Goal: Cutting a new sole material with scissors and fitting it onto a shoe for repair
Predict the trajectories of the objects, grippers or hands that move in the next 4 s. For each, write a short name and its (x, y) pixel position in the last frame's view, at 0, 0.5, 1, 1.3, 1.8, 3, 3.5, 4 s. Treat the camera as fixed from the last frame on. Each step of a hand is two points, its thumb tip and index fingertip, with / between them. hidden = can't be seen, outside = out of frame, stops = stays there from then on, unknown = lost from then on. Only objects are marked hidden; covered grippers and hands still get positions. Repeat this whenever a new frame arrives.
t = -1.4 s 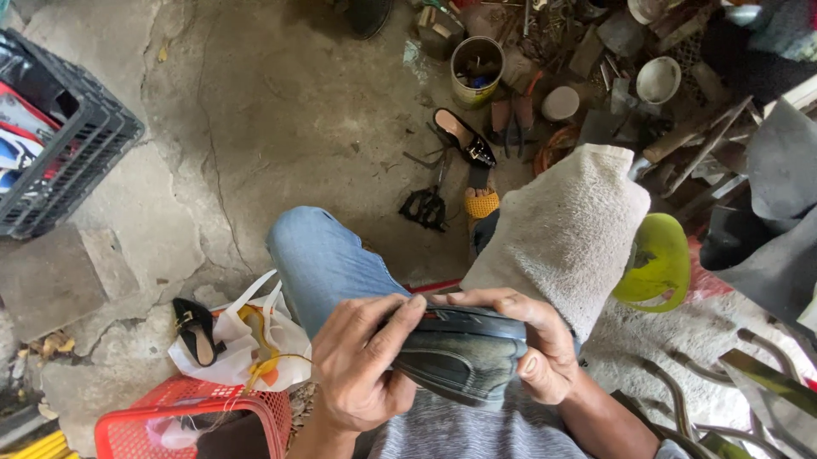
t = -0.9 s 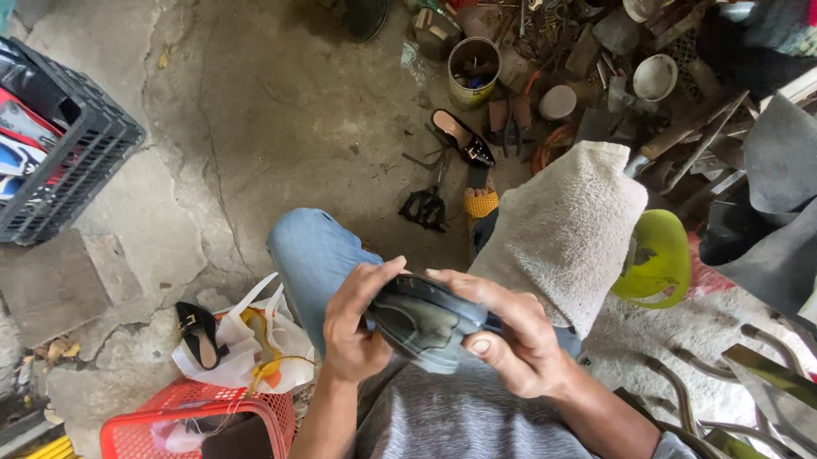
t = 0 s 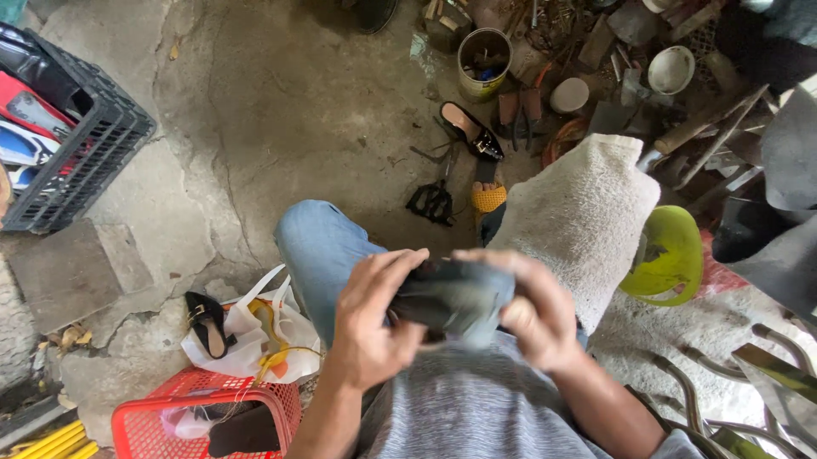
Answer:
dark leather loafer with grey sole: (449, 302) (497, 339) (455, 285) (402, 286) (399, 290) (426, 330) (437, 293) (431, 237)
left hand: (421, 313)/(422, 255) (450, 325)/(477, 285) (440, 278)/(437, 241) (397, 259)/(394, 256) (400, 265)/(401, 265) (387, 323)/(409, 276) (405, 297)/(407, 244) (403, 267)/(445, 245)
right hand: (507, 312)/(484, 257) (546, 271)/(516, 238) (492, 264)/(473, 224) (450, 261)/(427, 236) (438, 277)/(427, 245) (468, 395)/(445, 273) (461, 308)/(472, 274) (461, 303)/(471, 289)

